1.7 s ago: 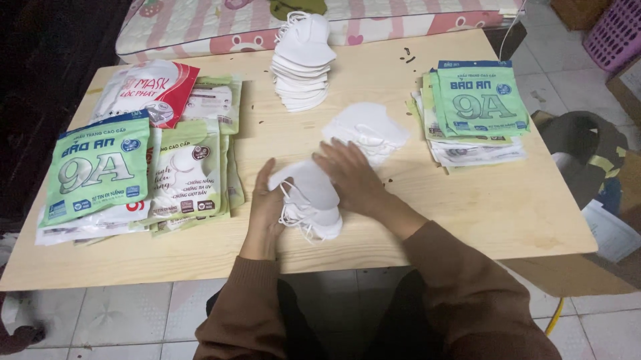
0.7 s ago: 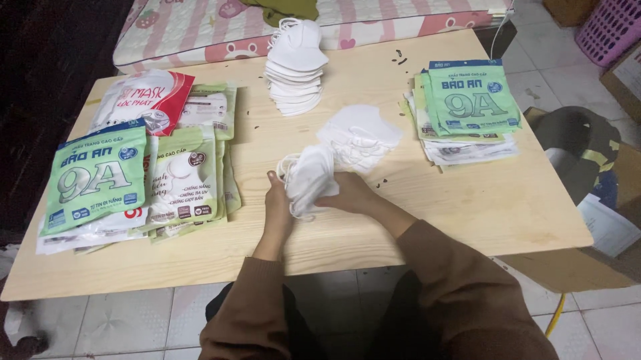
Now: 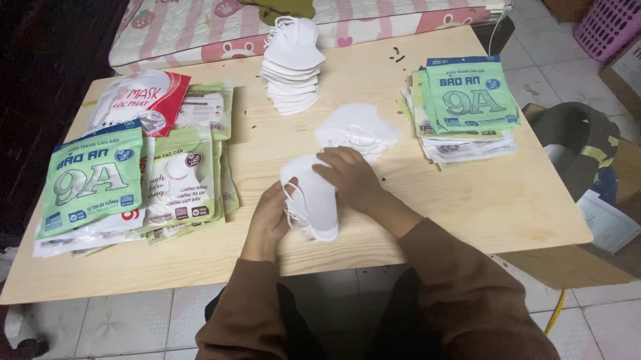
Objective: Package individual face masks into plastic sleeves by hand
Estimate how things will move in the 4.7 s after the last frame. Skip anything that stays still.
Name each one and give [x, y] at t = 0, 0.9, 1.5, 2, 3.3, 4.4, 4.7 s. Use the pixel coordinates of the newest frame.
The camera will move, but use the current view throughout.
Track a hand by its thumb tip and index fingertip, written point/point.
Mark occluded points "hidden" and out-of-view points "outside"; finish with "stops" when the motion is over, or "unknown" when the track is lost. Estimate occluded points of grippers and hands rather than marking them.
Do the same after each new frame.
stack of white folded masks: [311, 197] [297, 194] [296, 210] [299, 215] [301, 217] [308, 219] [308, 219]
left hand: [295, 179]/[297, 178] [264, 169]/[270, 160] [273, 175]/[295, 186] [279, 173]/[299, 199] [289, 172]/[317, 190] [291, 175]/[313, 188] [289, 174]/[313, 187]
right hand: [336, 173]/[314, 164] [302, 199]/[302, 182] [309, 209]/[296, 194] [314, 211]/[304, 199] [319, 211]/[308, 181] [314, 220]/[308, 205] [318, 214]/[308, 191]

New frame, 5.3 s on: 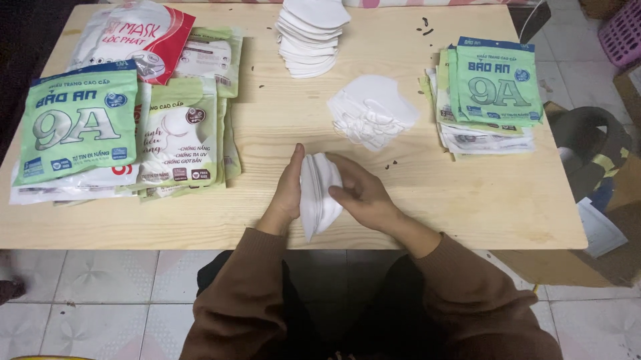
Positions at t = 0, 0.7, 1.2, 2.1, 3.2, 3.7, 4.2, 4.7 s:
stack of white folded masks: [319, 194] [321, 194] [320, 195] [321, 196] [346, 191] [382, 175] [402, 165] [376, 176]
green Bao An plastic sleeve: [499, 80] [499, 80] [499, 80] [499, 80] [499, 80] [499, 80] [499, 80] [485, 89]
left hand: [304, 142]/[327, 160] [305, 146]/[327, 159] [306, 148]/[326, 159] [310, 145]/[331, 159] [353, 185]/[338, 169] [371, 174]/[349, 137] [442, 86]/[441, 64] [481, 47]/[475, 24]
right hand: [330, 188]/[326, 165] [329, 196]/[323, 171] [325, 191]/[319, 178] [327, 193]/[319, 175] [355, 190]/[353, 168] [399, 169]/[394, 158] [414, 160]/[410, 155] [423, 159]/[424, 159]

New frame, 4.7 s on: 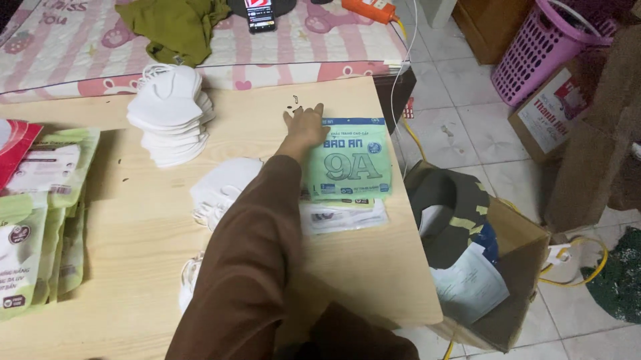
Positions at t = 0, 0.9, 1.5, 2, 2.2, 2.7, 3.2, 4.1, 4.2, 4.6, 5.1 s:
stack of white folded masks: [190, 283] [219, 271] [235, 265] [222, 271] [176, 297] [194, 300] [196, 292] hidden hidden hidden hidden
green Bao An plastic sleeve: [350, 158] [122, 232] [144, 292] [150, 280] [145, 280] [144, 281] [162, 293] outside [172, 349] [183, 321] [171, 309]
left hand: [325, 128]/[320, 107] [90, 296]/[87, 266] [152, 339]/[144, 323] [155, 312]/[158, 295] [162, 299]/[161, 285] [155, 299]/[154, 279] [173, 311]/[173, 289] [136, 346]/[142, 334] [141, 330]/[148, 327] [111, 316]/[124, 307] [78, 309]/[93, 305]
right hand: [247, 255]/[255, 252] [233, 266]/[235, 247] [239, 268]/[249, 255] [218, 277]/[236, 265] [187, 299]/[201, 284] [203, 299]/[208, 283] [180, 307]/[188, 283] [168, 357]/[162, 352] [167, 334]/[167, 324] [186, 302]/[195, 293] [160, 332]/[174, 307]

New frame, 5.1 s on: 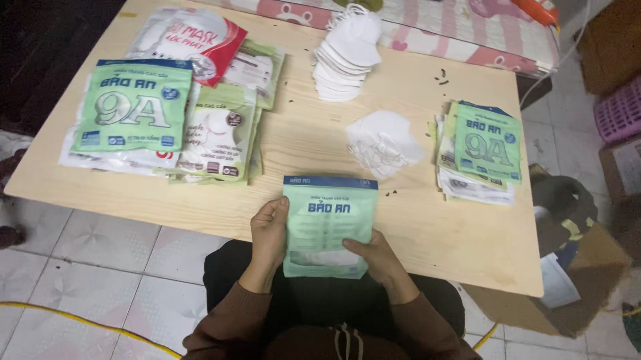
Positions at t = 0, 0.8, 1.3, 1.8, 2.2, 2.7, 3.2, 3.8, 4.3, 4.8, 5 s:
green Bao An plastic sleeve: [329, 226] [293, 155] [293, 155] [293, 155] [293, 155] [282, 151] [264, 152] [277, 156] stops
pile of packaged masks: [160, 120] [160, 120] [160, 120] [160, 120] [160, 120] [160, 118] [146, 114] [151, 116] stops
left hand: [282, 201]/[290, 202] [276, 224]/[278, 213] [331, 203]/[338, 193] [321, 193]/[312, 166] [215, 198]/[206, 192] [118, 141]/[99, 170] [106, 132]/[80, 162] [130, 184]/[92, 200] [307, 199]/[285, 168] [331, 207]/[303, 172] [329, 202]/[305, 171]
right hand: [342, 240]/[343, 224] [337, 153]/[345, 139] [373, 168]/[382, 150] [376, 180]/[384, 163] [342, 166]/[353, 145] [262, 158]/[294, 131] [240, 160]/[270, 134] [285, 166]/[302, 142] [355, 170]/[357, 157] [388, 155]/[405, 137] [385, 164]/[404, 145]

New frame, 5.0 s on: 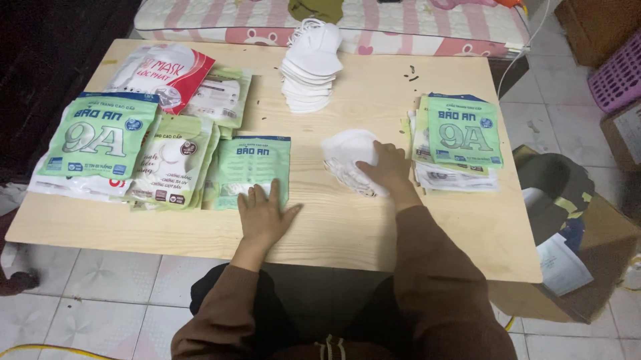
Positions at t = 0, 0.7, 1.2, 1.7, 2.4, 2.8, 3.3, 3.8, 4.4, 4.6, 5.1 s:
white folded face mask: [355, 155] [352, 186] [353, 187] [333, 196] [315, 197] [315, 194] [311, 192] hidden hidden hidden hidden
white folded face mask: hidden hidden hidden [360, 206] [352, 185] [353, 188] [347, 197] [330, 206] [319, 194] [316, 192] [310, 188]
left hand: [301, 209]/[276, 181] [315, 175]/[314, 170] [311, 172]/[314, 167] [322, 175]/[320, 161] [302, 173]/[309, 168] [298, 169]/[303, 165] [302, 170]/[313, 168] [313, 174]/[324, 178] [301, 168]/[308, 169] [300, 167]/[306, 168] [291, 165]/[301, 166]
right hand: [357, 164]/[375, 143] [361, 175]/[370, 157] [362, 176]/[368, 161] [345, 184]/[345, 174] [353, 174]/[361, 153] [358, 168]/[364, 160] [347, 170]/[351, 164] [329, 179]/[334, 176] [354, 173]/[364, 153] [357, 170]/[363, 158] [369, 153]/[371, 149]

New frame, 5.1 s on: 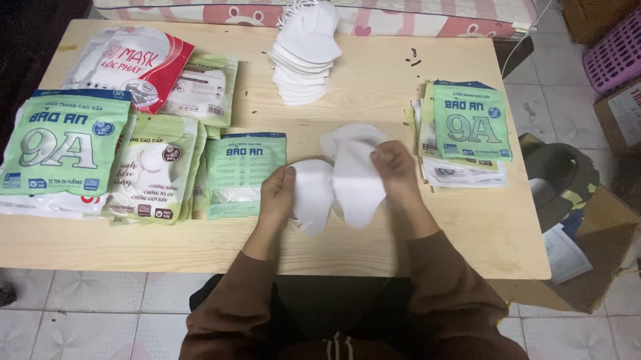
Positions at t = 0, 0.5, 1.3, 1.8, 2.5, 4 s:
white folded face mask: [358, 182] [331, 203] [310, 195] [312, 192] hidden hidden
white folded face mask: hidden hidden [357, 185] [356, 189] [322, 197] hidden
white folded face mask: hidden hidden hidden hidden [354, 151] [329, 191]
left hand: [289, 168]/[301, 168] [304, 172]/[317, 174] [284, 165]/[293, 159] [296, 169]/[304, 163] [303, 174]/[312, 170] [295, 166]/[305, 163]
right hand: [376, 154]/[378, 149] [342, 172]/[344, 169] [362, 172]/[371, 149] [363, 161]/[365, 155] [359, 157]/[359, 155] [344, 168]/[347, 163]

